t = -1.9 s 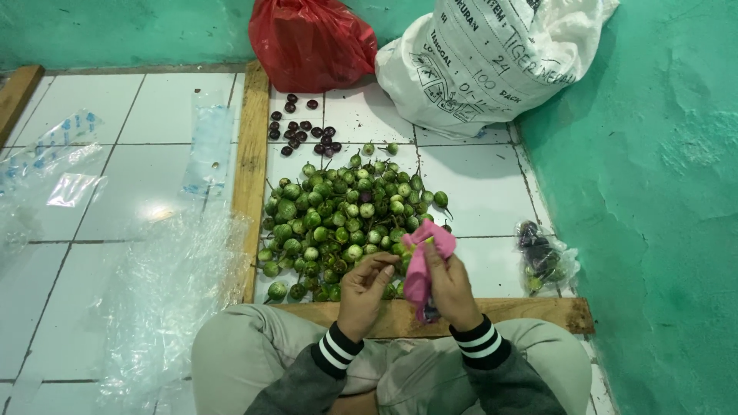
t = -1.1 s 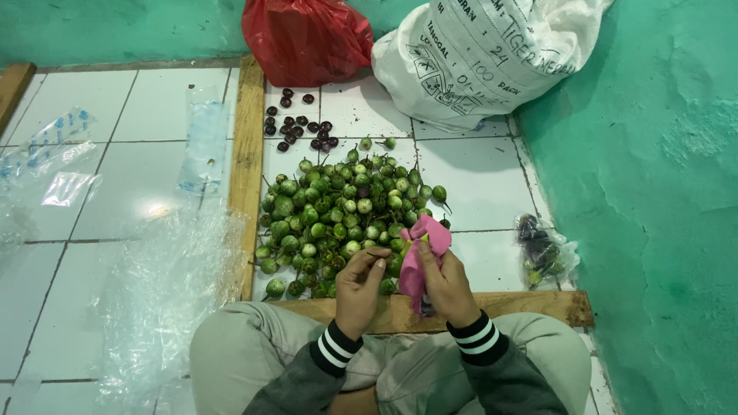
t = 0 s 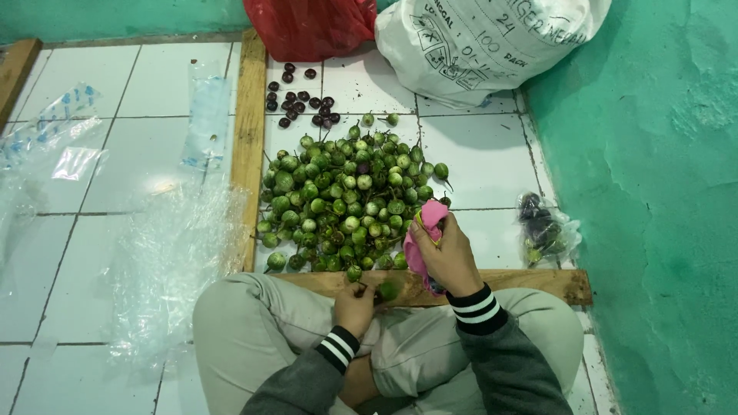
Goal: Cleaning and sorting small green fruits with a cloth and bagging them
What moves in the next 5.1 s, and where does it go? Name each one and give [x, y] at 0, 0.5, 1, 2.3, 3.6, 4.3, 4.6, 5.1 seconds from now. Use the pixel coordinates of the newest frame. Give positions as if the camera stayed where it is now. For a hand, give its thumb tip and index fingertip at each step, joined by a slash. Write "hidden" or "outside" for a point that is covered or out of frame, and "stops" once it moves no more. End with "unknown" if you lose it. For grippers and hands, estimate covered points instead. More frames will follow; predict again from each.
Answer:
pink cloth with yellow trim: [424, 234] [432, 234] [430, 236] [392, 253] [394, 253] [393, 250] [390, 244] [386, 244]
left hand: [372, 284]/[372, 291] [369, 296]/[368, 306] [362, 277]/[348, 279] [382, 273]/[381, 250] [381, 268]/[376, 243] [376, 264]/[382, 246] [378, 266]/[375, 251] [383, 268]/[381, 260]
right hand: [410, 224]/[427, 220] [419, 224]/[441, 220] [416, 225]/[437, 221] [379, 249]/[382, 260] [383, 246]/[390, 264] [383, 244]/[387, 263] [372, 259]/[371, 241] [376, 254]/[374, 228]

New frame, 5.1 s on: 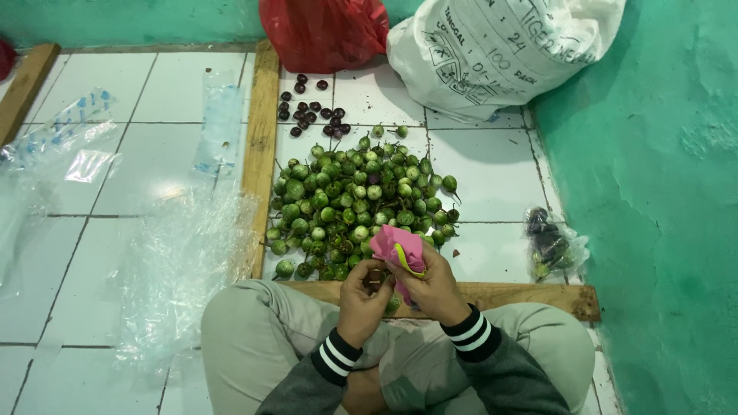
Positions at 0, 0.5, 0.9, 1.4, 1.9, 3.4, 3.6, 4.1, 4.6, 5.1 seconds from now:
pink cloth with yellow trim: [398, 252] [398, 250] [406, 260] [402, 259] [401, 270] [409, 261] [408, 257] [403, 262] [398, 259] [421, 246]
small green fruit with stem: [375, 277] [367, 274] [381, 262] hidden hidden [388, 266] [384, 266] [385, 266] [377, 273] [355, 282]
left hand: [394, 276]/[392, 268] [381, 270]/[377, 263] [375, 269]/[379, 256] [388, 275]/[386, 257] [385, 274]/[366, 241] [389, 277]/[383, 255] [386, 279]/[383, 255] [388, 278]/[382, 258] [375, 269]/[376, 268] [364, 281]/[349, 274]
right hand: [389, 262]/[386, 236] [383, 270]/[387, 253] [405, 248]/[391, 258] [391, 259]/[384, 249] [390, 259]/[385, 265] [397, 254]/[397, 266] [405, 250]/[396, 270] [392, 259]/[388, 266] [381, 273]/[391, 272] [400, 249]/[407, 253]

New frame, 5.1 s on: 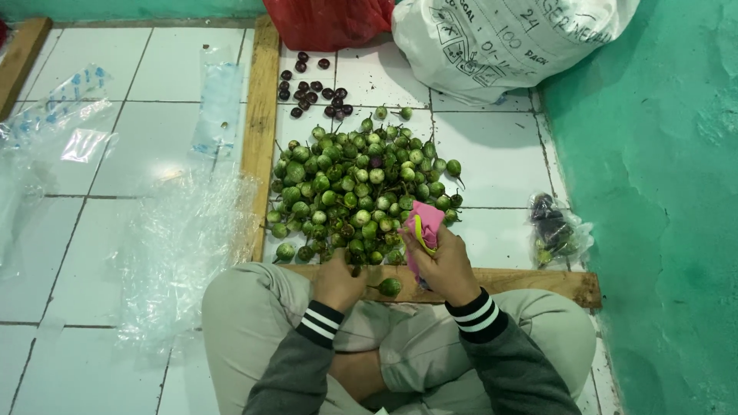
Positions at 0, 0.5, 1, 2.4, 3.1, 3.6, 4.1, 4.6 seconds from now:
pink cloth with yellow trim: [423, 233] [427, 233] [426, 230] [419, 231] [407, 239] [421, 238] [411, 240] [420, 244]
small green fruit with stem: [355, 269] hidden hidden [362, 290] [362, 290] [362, 290] hidden hidden
left hand: [365, 268]/[349, 260] [370, 286]/[335, 253] [377, 256]/[373, 253] [335, 242]/[335, 248] [387, 249]/[395, 250] [388, 241]/[396, 248] [389, 245]/[394, 240] [400, 251]/[402, 229]
right hand: [402, 235]/[409, 239] [404, 231]/[408, 231] [405, 233]/[409, 232] [398, 240]/[403, 233] [391, 254]/[401, 253] [415, 227]/[416, 256] [393, 241]/[402, 252] [415, 230]/[413, 257]

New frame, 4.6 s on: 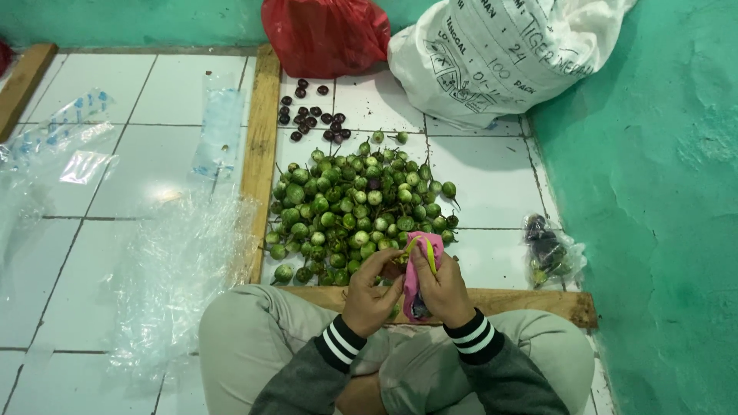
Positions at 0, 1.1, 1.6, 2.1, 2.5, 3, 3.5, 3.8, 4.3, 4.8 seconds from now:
left hand: [402, 272]/[404, 250] [399, 270]/[401, 247] [398, 267]/[395, 243] [390, 263]/[391, 247] [383, 259]/[389, 246] [392, 261]/[398, 259] [385, 258]/[393, 252] [389, 265]/[394, 250] [394, 267]/[401, 255] [389, 263]/[398, 253]
right hand: [417, 251]/[414, 278] [418, 247]/[404, 271] [406, 253]/[402, 254] [402, 258]/[402, 270] [405, 258]/[402, 276] [404, 259]/[406, 276] [418, 249]/[408, 278] [403, 256]/[401, 279] [420, 250]/[402, 271] [426, 246]/[413, 273]

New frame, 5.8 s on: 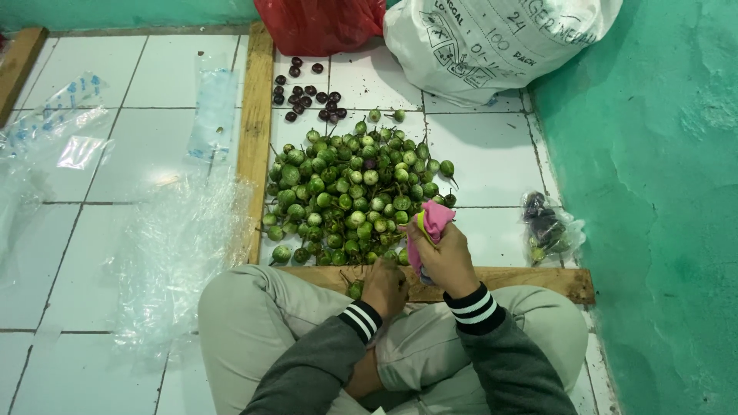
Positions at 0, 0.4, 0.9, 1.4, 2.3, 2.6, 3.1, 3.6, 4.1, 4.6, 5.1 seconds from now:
pink cloth with yellow trim: [430, 231] [423, 232] [410, 228] [404, 228] [414, 227] stops
small clear plastic bag: hidden hidden hidden hidden [220, 208] [314, 238] [335, 245] [340, 220] [374, 244] [370, 238] [363, 239]
left hand: [405, 281]/[397, 290] [406, 283]/[393, 284] [393, 284]/[381, 289] [254, 243]/[250, 240] [250, 227]/[256, 234] [338, 255]/[332, 270] [342, 258]/[344, 253] [349, 263]/[349, 264] [351, 255]/[356, 253] [376, 265]/[362, 245] [339, 250]/[341, 238]
right hand: [406, 225]/[415, 240] [399, 249]/[414, 236] [391, 261]/[407, 243] [377, 255]/[379, 243] [362, 261]/[363, 249] [366, 248]/[357, 240] [360, 254]/[348, 251] [366, 255]/[359, 243] [373, 248]/[371, 233] [379, 253]/[388, 230] [401, 280]/[410, 279]

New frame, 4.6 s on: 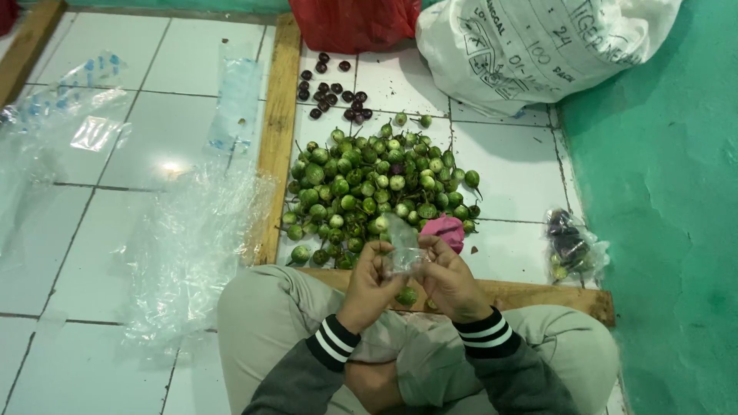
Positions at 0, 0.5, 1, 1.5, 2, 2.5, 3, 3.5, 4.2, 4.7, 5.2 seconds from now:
larger green fruit with stem: [406, 296] [406, 296] [406, 296] [406, 296] [406, 296] [406, 296] [406, 296] [401, 296] [408, 267] [403, 271] [405, 278]
small pale green fruit: hidden hidden [431, 282] [404, 267] [408, 265] [407, 270] [402, 273] [398, 270] hidden hidden hidden
small clear plastic bag: [402, 247] [392, 247] [389, 249] [402, 259] [407, 261] [403, 262] [404, 273] [400, 268] [402, 267] [400, 271] [404, 275]
left hand: [408, 275]/[394, 254] [367, 256]/[369, 245] [364, 252]/[375, 263] [385, 260]/[392, 245] [393, 255]/[400, 246] [394, 265]/[400, 256] [391, 268]/[399, 252] [385, 262]/[393, 252] [389, 261]/[397, 258] [387, 264]/[395, 261] [395, 266]/[401, 263]
right hand: [410, 264]/[420, 240] [421, 290]/[429, 290] [424, 296]/[440, 285] [392, 277]/[397, 255] [417, 269]/[411, 252] [418, 279]/[419, 260] [422, 266]/[415, 256] [403, 304]/[399, 291] [402, 273]/[403, 251] [398, 286]/[401, 261] [419, 284]/[407, 266]

